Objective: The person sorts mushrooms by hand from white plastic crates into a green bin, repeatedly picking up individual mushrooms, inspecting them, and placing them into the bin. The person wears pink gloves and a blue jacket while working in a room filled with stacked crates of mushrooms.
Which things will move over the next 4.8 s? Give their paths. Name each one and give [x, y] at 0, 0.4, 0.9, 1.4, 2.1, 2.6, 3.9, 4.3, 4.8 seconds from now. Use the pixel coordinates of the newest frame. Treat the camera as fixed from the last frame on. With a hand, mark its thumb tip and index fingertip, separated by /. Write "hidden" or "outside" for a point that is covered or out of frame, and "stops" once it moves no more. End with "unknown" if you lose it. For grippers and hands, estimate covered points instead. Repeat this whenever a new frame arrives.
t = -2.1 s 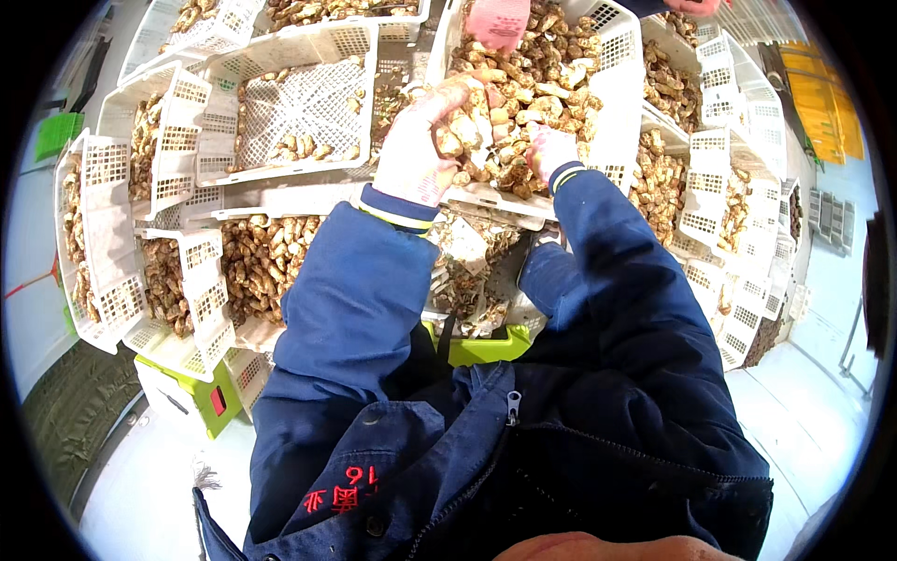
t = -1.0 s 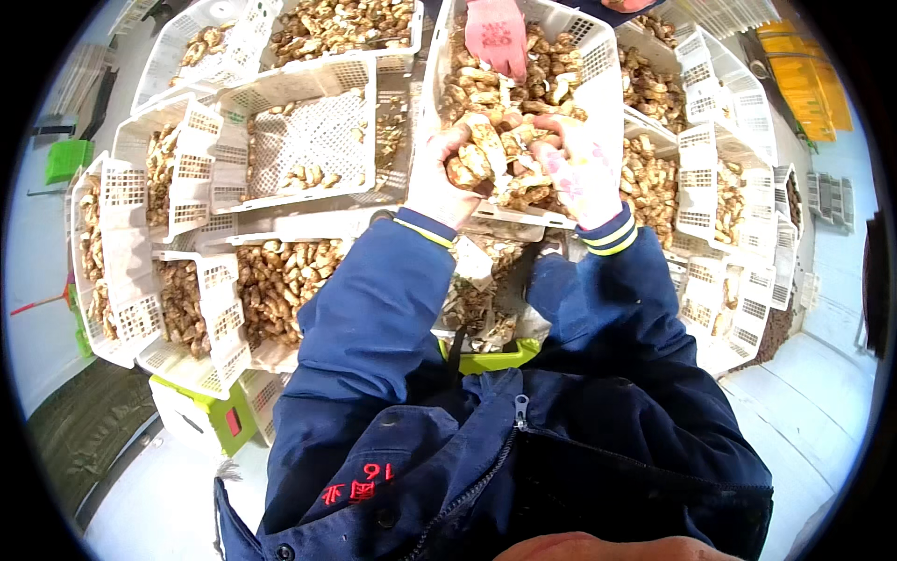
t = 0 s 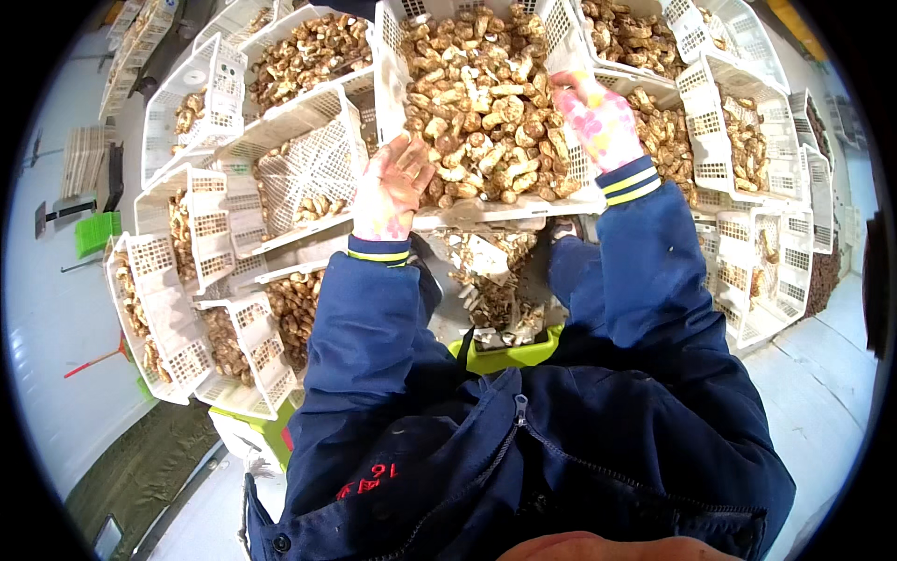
long pale-stemmed mushroom: hidden hidden [547, 111] [508, 133] [513, 124] [496, 129] [396, 396] hidden hidden
left hand: [368, 143]/[396, 134] [299, 150]/[320, 130] [333, 133]/[355, 115] [470, 157]/[488, 146] [444, 135]/[474, 145] [474, 156]/[475, 140] [407, 405]/[406, 403] [331, 391]/[331, 385] [361, 139]/[372, 118]
right hand: [556, 96]/[553, 85] [563, 117]/[558, 103] [546, 113]/[542, 96] [544, 121]/[510, 91] [533, 125]/[503, 100] [534, 129]/[513, 99] [555, 162]/[554, 155] [577, 118]/[573, 105] [535, 156]/[518, 131]

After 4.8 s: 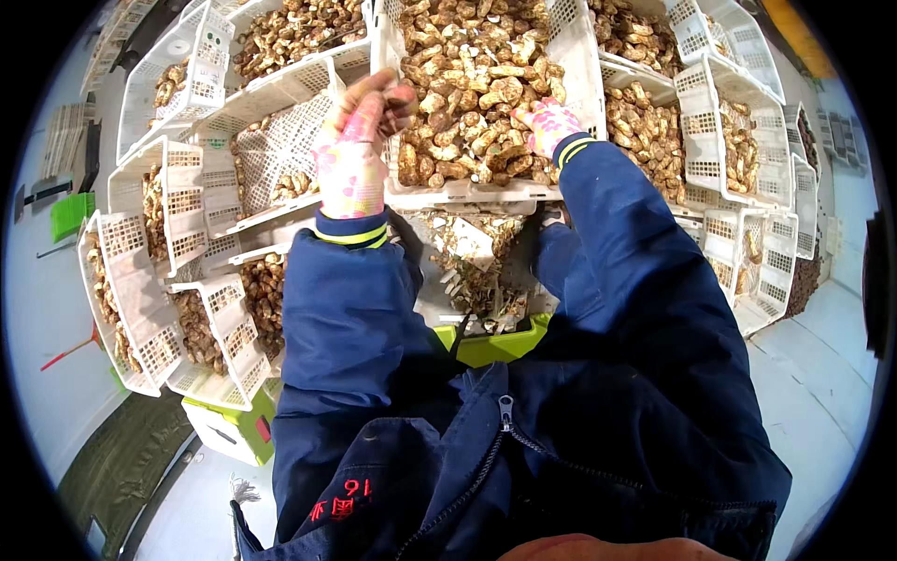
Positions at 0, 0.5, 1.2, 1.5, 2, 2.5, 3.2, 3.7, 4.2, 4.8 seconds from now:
large brown-capped mushroom: hidden hidden hidden hidden hidden [502, 93] [529, 99] [519, 92] [513, 91] [711, 148]
left hand: [365, 96]/[379, 76] [384, 96]/[402, 84] [418, 98]/[433, 90] [431, 100]/[445, 94] [432, 104]/[447, 98] [495, 120]/[504, 104] [489, 111]/[511, 116] [506, 132]/[509, 109] [483, 122]/[511, 114] [447, 98]/[477, 114]
right hand: [534, 139]/[518, 113] [533, 115]/[534, 112] [529, 132]/[532, 115] [544, 133]/[537, 117] [534, 133]/[531, 123] [541, 125]/[530, 103] [542, 100]/[522, 83] [526, 109]/[503, 94] [524, 105]/[502, 104] [719, 148]/[710, 138]

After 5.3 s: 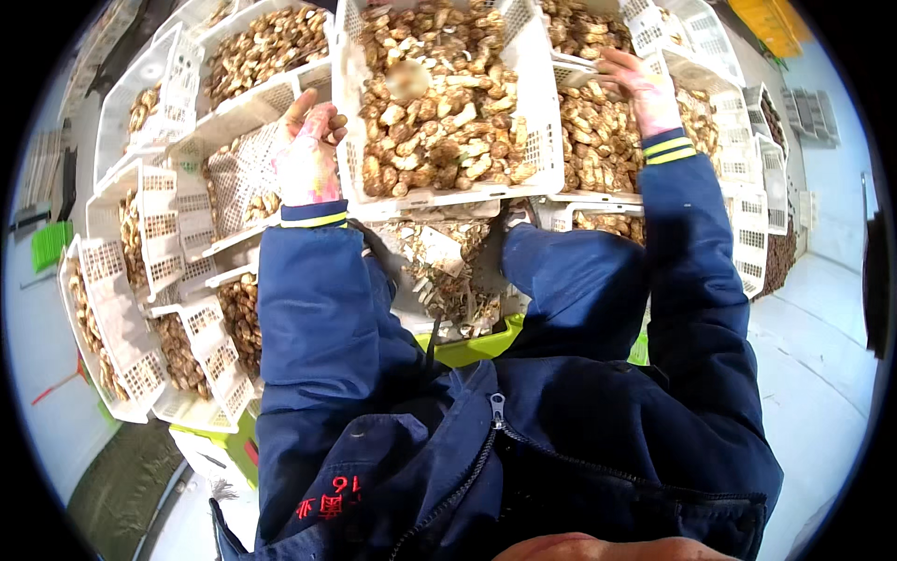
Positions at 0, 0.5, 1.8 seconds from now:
left hand: [317, 109]/[314, 95] [285, 119]/[314, 107] [285, 134]/[282, 118]
right hand: [618, 72]/[604, 56] [477, 124]/[466, 108] [375, 188]/[376, 154]

